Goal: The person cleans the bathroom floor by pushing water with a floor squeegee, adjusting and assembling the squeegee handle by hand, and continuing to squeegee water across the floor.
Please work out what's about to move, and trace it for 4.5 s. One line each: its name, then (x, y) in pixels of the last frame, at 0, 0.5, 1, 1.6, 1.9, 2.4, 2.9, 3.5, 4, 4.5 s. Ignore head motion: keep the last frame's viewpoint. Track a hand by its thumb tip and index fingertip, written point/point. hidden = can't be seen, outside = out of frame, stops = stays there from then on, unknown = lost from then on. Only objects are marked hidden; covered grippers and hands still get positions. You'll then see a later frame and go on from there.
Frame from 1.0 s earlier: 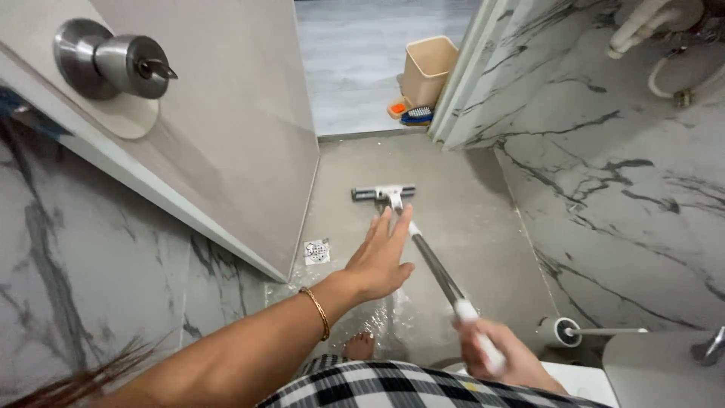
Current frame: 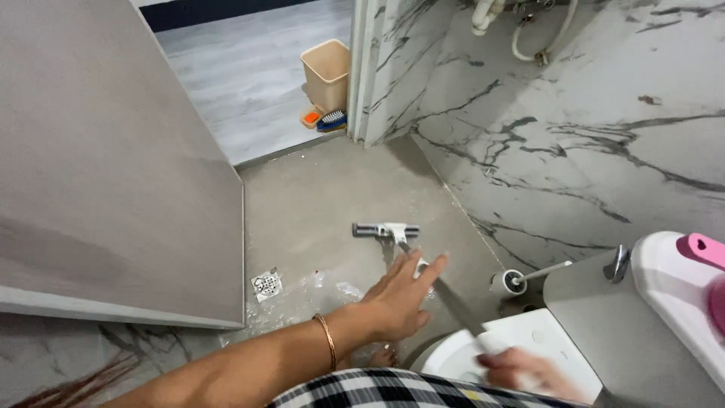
long-handled floor squeegee: (433, 283) (415, 204) (447, 249) (426, 167) (414, 200) (428, 152) (429, 208) (457, 205) (477, 342) (474, 291)
left hand: (428, 316)/(442, 253) (438, 295)/(458, 224) (493, 360)/(529, 311) (432, 245)/(451, 171) (441, 275)/(480, 233) (459, 211)/(495, 158) (459, 289)/(509, 240) (481, 279)/(483, 212) (497, 354)/(507, 289) (507, 400)/(518, 322)
right hand: (526, 350)/(513, 352) (439, 235)/(439, 245) (511, 363)/(500, 333) (439, 198)/(435, 202) (451, 252)/(443, 260) (461, 180)/(453, 185) (486, 270)/(487, 283) (505, 239)/(503, 246) outside (531, 357)/(524, 360)

